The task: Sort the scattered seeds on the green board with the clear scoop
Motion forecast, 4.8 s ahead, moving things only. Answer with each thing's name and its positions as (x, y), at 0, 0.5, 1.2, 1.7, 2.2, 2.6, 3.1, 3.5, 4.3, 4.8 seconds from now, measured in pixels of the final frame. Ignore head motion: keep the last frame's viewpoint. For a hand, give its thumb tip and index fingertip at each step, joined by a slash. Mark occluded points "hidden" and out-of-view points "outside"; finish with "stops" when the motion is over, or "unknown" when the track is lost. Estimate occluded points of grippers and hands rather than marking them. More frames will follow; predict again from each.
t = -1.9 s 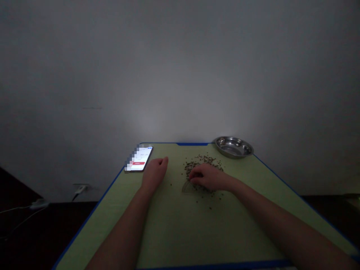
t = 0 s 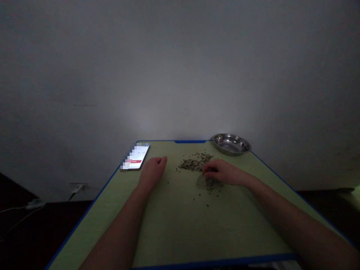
clear plastic scoop: (208, 182) (210, 185) (210, 186) (213, 181) (216, 181) (211, 178) (208, 166) (182, 163) (180, 165) (180, 168)
right hand: (206, 176)/(205, 177) (207, 179)/(206, 180) (207, 179)/(206, 181) (210, 176)/(209, 177) (211, 174)/(211, 175) (208, 173)/(206, 174) (203, 161)/(202, 163) (184, 158)/(182, 160) (183, 161)/(181, 162) (181, 163)/(180, 163)

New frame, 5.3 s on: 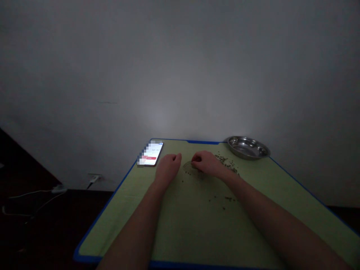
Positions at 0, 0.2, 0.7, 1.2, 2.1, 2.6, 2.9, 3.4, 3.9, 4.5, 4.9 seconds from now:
clear plastic scoop: (193, 169) (193, 167) (206, 165) (187, 172) (201, 192) (218, 191) (225, 180) (244, 178) (245, 178) (242, 181) (242, 183)
pile of seeds: (214, 166) (214, 166) (212, 167) (223, 165) stops
right hand: (194, 163)/(192, 164) (195, 162)/(193, 163) (203, 159)/(202, 160) (184, 166)/(181, 166) (196, 187)/(193, 187) (213, 184)/(212, 184) (219, 174)/(219, 176) (234, 170)/(236, 175) (235, 169)/(237, 174) (235, 172)/(236, 176) (234, 173)/(236, 177)

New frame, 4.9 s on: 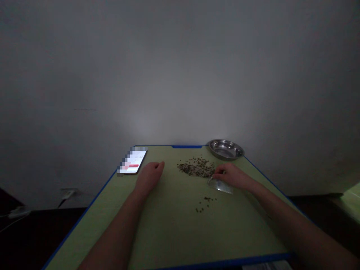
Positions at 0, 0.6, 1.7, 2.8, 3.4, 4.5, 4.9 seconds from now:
clear plastic scoop: (220, 184) (208, 197) (210, 249) (212, 216) (234, 194) (203, 163) (202, 151)
pile of seeds: (197, 169) (197, 169) (197, 169) (197, 169) (197, 169) (190, 171) (191, 171)
right hand: (213, 175)/(215, 179) (203, 187)/(204, 189) (199, 235)/(201, 234) (210, 203)/(212, 210) (237, 194)/(236, 193) (202, 160)/(195, 154) (204, 151)/(198, 143)

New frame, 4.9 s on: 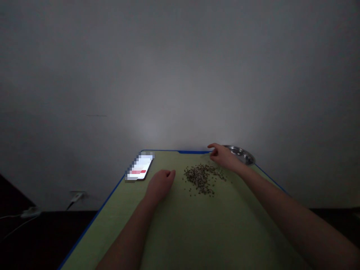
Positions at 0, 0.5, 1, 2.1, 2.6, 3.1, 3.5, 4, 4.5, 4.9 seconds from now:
clear plastic scoop: (210, 157) (197, 165) (200, 180) (205, 175) (195, 176) (194, 177) (197, 173) (199, 171) (197, 171) (196, 169)
right hand: (213, 157)/(207, 149) (200, 163)/(196, 160) (201, 177)/(195, 175) (205, 171)/(200, 169) (197, 173)/(193, 173) (194, 173)/(191, 172) (195, 168)/(193, 167) (198, 164)/(196, 163) (195, 165)/(194, 164) (195, 162)/(194, 161)

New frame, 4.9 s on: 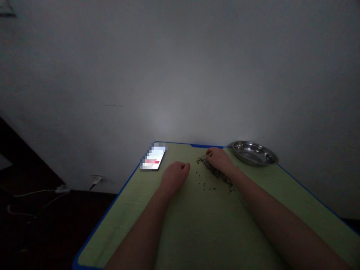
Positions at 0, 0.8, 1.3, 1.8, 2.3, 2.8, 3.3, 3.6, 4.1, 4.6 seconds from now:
clear plastic scoop: (209, 163) (197, 162) (193, 175) (194, 176) (197, 174) (199, 180) (196, 175) (189, 170) (188, 199) (208, 174)
pile of seeds: (217, 172) (226, 169) stops
left hand: (190, 164)/(185, 175) (187, 163)/(183, 175) (183, 157)/(181, 169) (182, 157)/(181, 169) (183, 157)/(180, 169) (183, 158)/(180, 170) (181, 156)/(179, 168) (176, 152)/(175, 165) stops
right hand: (208, 156)/(206, 155) (197, 157)/(194, 156) (193, 171)/(188, 171) (192, 170)/(188, 170) (198, 169)/(194, 169) (197, 173)/(194, 174) (197, 172)/(195, 171) (188, 163)/(185, 163) (185, 192)/(180, 195) (209, 170)/(207, 171)

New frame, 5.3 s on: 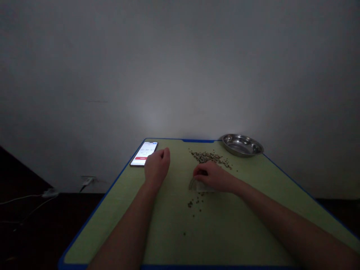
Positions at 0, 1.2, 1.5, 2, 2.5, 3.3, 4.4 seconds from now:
clear plastic scoop: (200, 185) (220, 183) (223, 190) (223, 193) (223, 194) (219, 186) (209, 190)
right hand: (196, 178)/(194, 179) (219, 176)/(218, 179) (219, 180)/(217, 183) (219, 183)/(217, 186) (219, 183)/(218, 187) (218, 180)/(216, 183) (209, 181)/(208, 183)

